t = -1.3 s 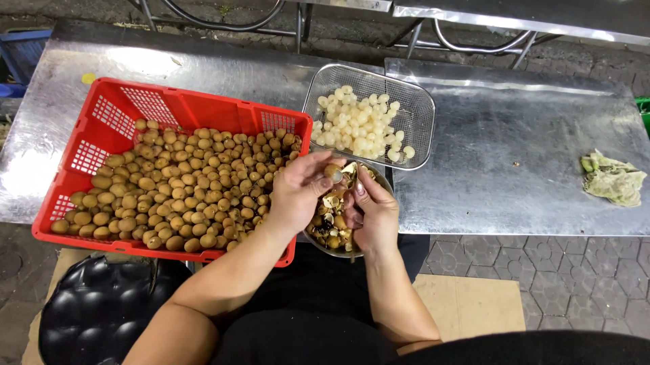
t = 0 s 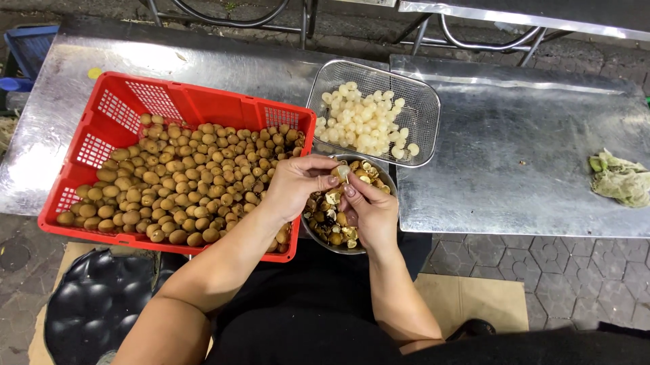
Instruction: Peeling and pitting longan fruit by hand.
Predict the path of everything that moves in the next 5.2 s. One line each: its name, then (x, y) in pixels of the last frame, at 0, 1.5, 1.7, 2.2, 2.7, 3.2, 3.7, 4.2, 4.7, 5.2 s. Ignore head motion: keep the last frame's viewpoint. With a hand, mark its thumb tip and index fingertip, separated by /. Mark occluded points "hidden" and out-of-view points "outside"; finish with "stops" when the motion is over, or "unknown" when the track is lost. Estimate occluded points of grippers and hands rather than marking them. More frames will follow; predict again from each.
longan fruit: (341, 173) (333, 169) (340, 176) (339, 94) hidden hidden hidden hidden hidden hidden
longan fruit: hidden hidden hidden hidden hidden (326, 170) (339, 173) (347, 173) (346, 181) (350, 182)
left hand: (334, 180)/(338, 165) (334, 175)/(337, 159) (334, 178)/(336, 164) (335, 110)/(353, 81) (256, 184)/(260, 177) (326, 182)/(330, 158) (332, 177)/(336, 163) (346, 182)/(350, 166) (345, 183)/(350, 175) (347, 182)/(354, 178)
right hand: (346, 191)/(345, 177) (342, 191)/(341, 169) (352, 186)/(352, 169) (362, 192)/(365, 170) (354, 204)/(350, 189) (335, 197)/(335, 174) (348, 190)/(347, 172) (356, 193)/(355, 173) (378, 191)/(383, 168) (361, 196)/(360, 180)

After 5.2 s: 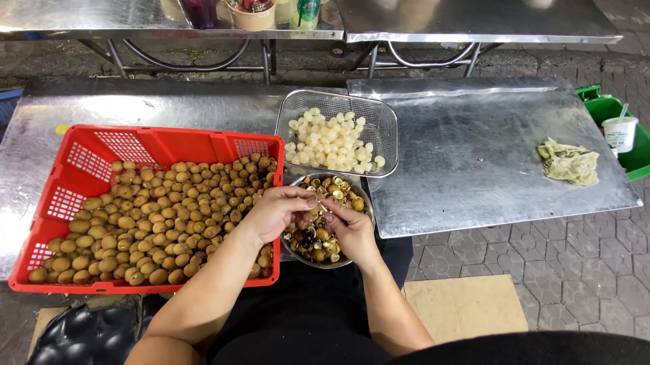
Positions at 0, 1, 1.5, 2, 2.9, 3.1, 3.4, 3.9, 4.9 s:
thin metal pitting tool: (325, 209) (323, 214) (324, 211) (326, 208) (351, 229) (340, 220) (324, 208) (330, 223) (304, 215)
left hand: (309, 202)/(316, 199) (311, 203)/(315, 205) (307, 201)/(312, 190) (318, 199)/(321, 195) (314, 215)/(318, 208) (307, 199)/(309, 192) (308, 206)/(308, 185) (316, 206)/(315, 181) (226, 224)/(227, 221)
right hand: (325, 215)/(322, 200) (324, 222)/(319, 205) (326, 219)/(321, 204) (326, 212)/(325, 203) (316, 224)/(320, 217) (324, 210)/(328, 207) (323, 214)/(323, 195) (326, 210)/(324, 193) (305, 220)/(315, 195)

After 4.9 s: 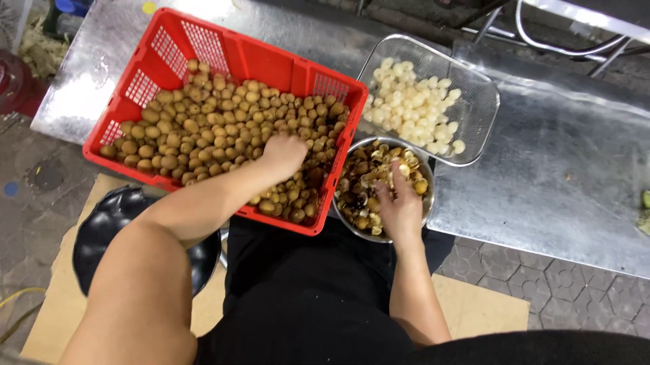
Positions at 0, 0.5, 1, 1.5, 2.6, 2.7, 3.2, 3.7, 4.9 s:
thin metal pitting tool: (376, 177) (364, 168) (378, 175) (393, 184) (389, 185) (381, 184) (409, 213) (389, 179) (391, 181)
longan fruit: hidden (347, 145) (370, 158) (392, 164) (373, 170) (378, 167) (376, 177) stops
left hand: (289, 157)/(290, 154) (347, 158)/(350, 140) (367, 167)/(376, 150) (387, 173)/(398, 158) (374, 170)/(379, 164) (375, 169)/(382, 160) (378, 176)/(378, 173) (378, 172)/(385, 164) (374, 179)/(390, 133)
right hand: (375, 184)/(394, 161) (365, 176)/(362, 155) (379, 182)/(377, 162) (395, 180)/(395, 164) (392, 192)/(392, 172) (386, 190)/(385, 172) (386, 188)/(387, 183) (380, 184)/(381, 183) (390, 178)/(390, 163)

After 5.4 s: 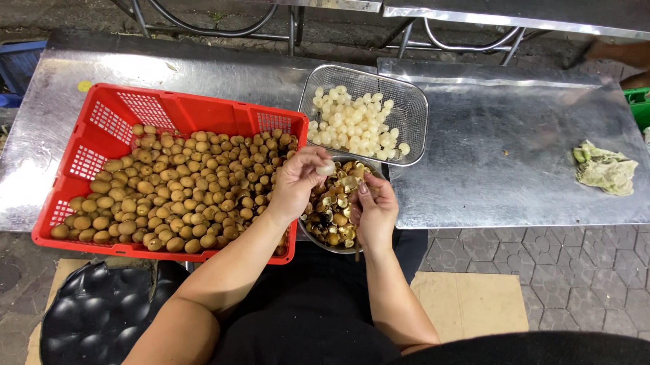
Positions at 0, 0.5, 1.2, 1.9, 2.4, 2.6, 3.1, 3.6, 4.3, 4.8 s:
thin metal pitting tool: (359, 203) (341, 196) (318, 186) (323, 183) (325, 182) (327, 186) (333, 196) (350, 205) (346, 201) (337, 199)
longan fruit: hidden hidden (260, 166) (304, 166) (310, 170) (330, 175) (319, 173) (317, 178) (320, 192) (325, 181)
left hand: (325, 172)/(323, 168) (265, 159)/(266, 160) (264, 173)/(267, 164) (309, 175)/(305, 158) (307, 173)/(304, 162) (320, 183)/(327, 166) (322, 183)/(317, 167) (308, 183)/(314, 167) (314, 194)/(323, 183) (317, 185)/(320, 172)
right hand: (361, 187)/(362, 177) (358, 208)/(353, 194) (319, 196)/(313, 175) (323, 190)/(321, 168) (324, 181)/(321, 167) (347, 188)/(348, 170) (329, 197)/(329, 172) (351, 186)/(356, 167) (342, 197)/(341, 179) (335, 196)/(330, 179)

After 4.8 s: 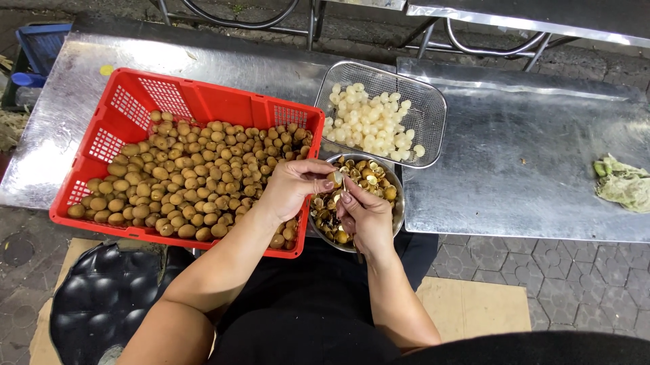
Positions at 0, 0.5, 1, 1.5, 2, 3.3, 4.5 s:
thin metal pitting tool: (346, 197) (342, 192) (367, 207) (368, 210) hidden (342, 189) (374, 205)
longan fruit: (335, 178) (334, 172) (331, 181) (335, 185) (339, 177) (329, 172) (332, 102)
left hand: (328, 182)/(332, 169) (325, 174)/(329, 163) (330, 176)/(331, 173) (331, 178)/(334, 177) (328, 171)/(331, 172) (330, 179)/(334, 162) (327, 128)/(341, 94)
right hand: (345, 194)/(341, 177) (342, 195)/(339, 178) (341, 193)/(338, 190) (335, 192)/(344, 193) (338, 190)/(349, 193) (338, 198)/(340, 173) (369, 214)/(372, 199)

